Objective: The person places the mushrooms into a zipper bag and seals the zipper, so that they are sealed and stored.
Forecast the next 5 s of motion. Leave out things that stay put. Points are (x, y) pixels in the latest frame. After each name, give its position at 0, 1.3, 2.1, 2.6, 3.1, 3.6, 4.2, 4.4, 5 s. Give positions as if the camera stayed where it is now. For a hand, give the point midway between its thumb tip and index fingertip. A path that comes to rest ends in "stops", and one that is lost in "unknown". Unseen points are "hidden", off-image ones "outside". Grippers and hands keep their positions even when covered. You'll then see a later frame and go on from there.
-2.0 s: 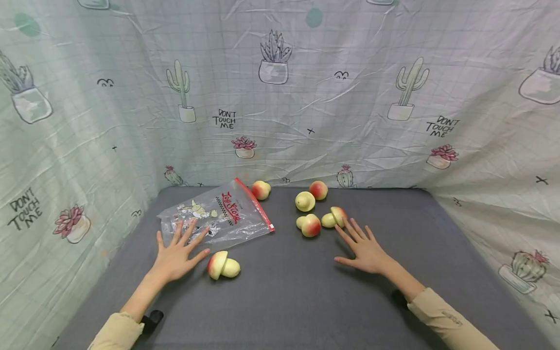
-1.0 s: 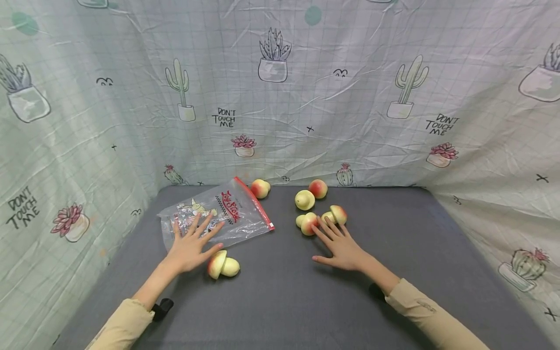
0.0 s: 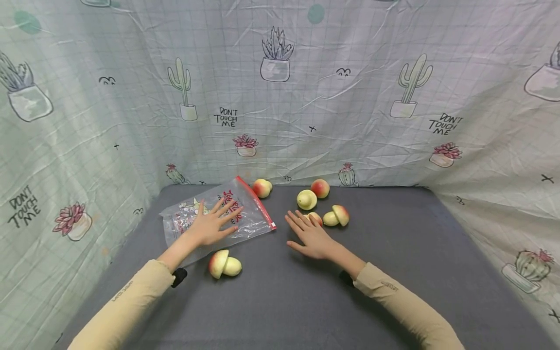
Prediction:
left hand: (237, 218) (251, 207) (249, 215) (250, 220) stops
right hand: (285, 231) (269, 215) (263, 214) (261, 219) stops

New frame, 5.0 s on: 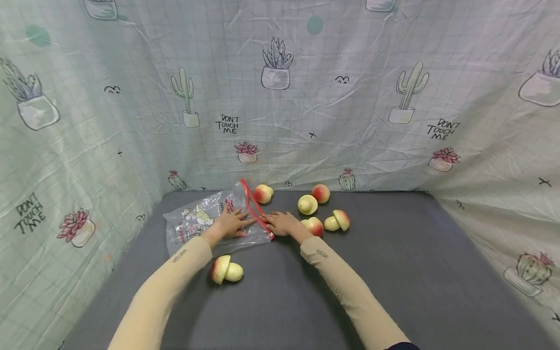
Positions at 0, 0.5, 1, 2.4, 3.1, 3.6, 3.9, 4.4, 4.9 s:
left hand: (249, 228) (246, 232) (247, 237) (242, 240) (245, 241) stops

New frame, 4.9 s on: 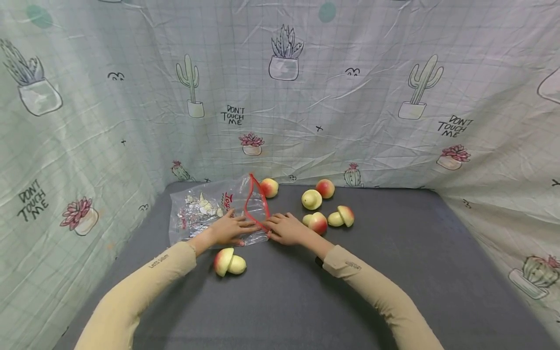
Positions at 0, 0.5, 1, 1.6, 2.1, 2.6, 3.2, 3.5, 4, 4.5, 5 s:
yellow toy mushroom with red cap: (229, 262) (229, 262) (229, 262) (229, 262) (229, 262) (230, 264) (232, 268) (234, 270) (235, 270) (239, 269) (243, 270)
right hand: (263, 231) (258, 243) (245, 259) (228, 270) (224, 275) (224, 278) (229, 274) (228, 278) (232, 275) stops

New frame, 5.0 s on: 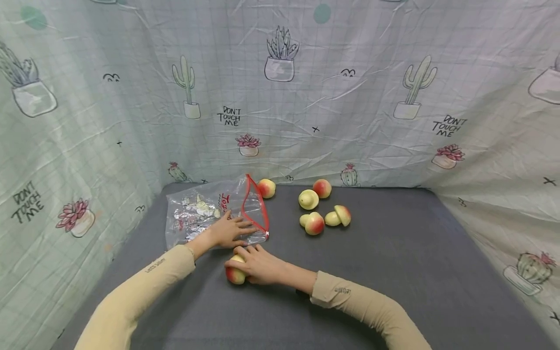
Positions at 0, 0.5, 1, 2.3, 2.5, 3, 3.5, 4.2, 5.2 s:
yellow toy mushroom with red cap: (240, 270) (242, 271) (248, 268) (266, 213) (266, 209) (264, 202) stops
right hand: (233, 274) (235, 275) (244, 266) (262, 210) (264, 207) (263, 200) stops

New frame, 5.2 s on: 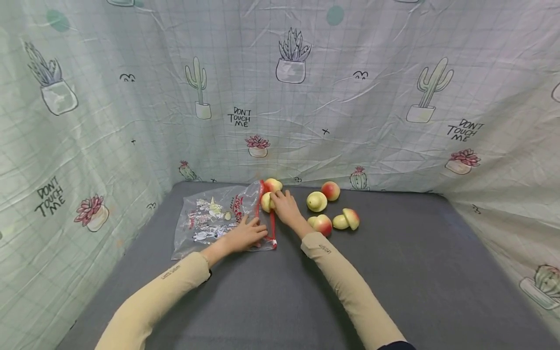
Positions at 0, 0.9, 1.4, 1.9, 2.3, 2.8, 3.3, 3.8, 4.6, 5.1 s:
yellow toy mushroom with red cap: (272, 202) (273, 202) (274, 202) (274, 203) (274, 205) (272, 209) (268, 210) (268, 210) (265, 211) (263, 211)
right hand: (270, 202) (272, 201) (273, 201) (273, 202) (275, 204) (272, 210) (270, 208) (268, 212) (267, 216) (267, 218)

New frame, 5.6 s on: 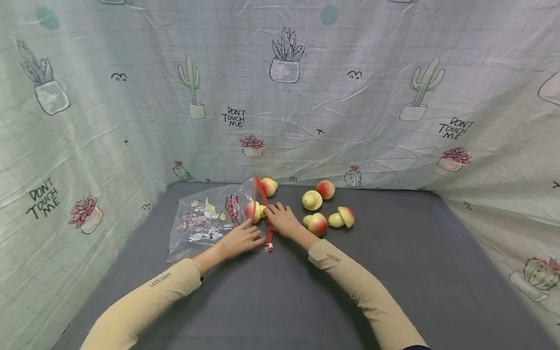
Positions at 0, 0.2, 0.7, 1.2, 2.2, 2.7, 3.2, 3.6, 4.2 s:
left hand: (258, 240) (259, 240) (260, 240) (259, 243) (259, 242) (261, 246) (257, 245) (255, 249) (254, 251)

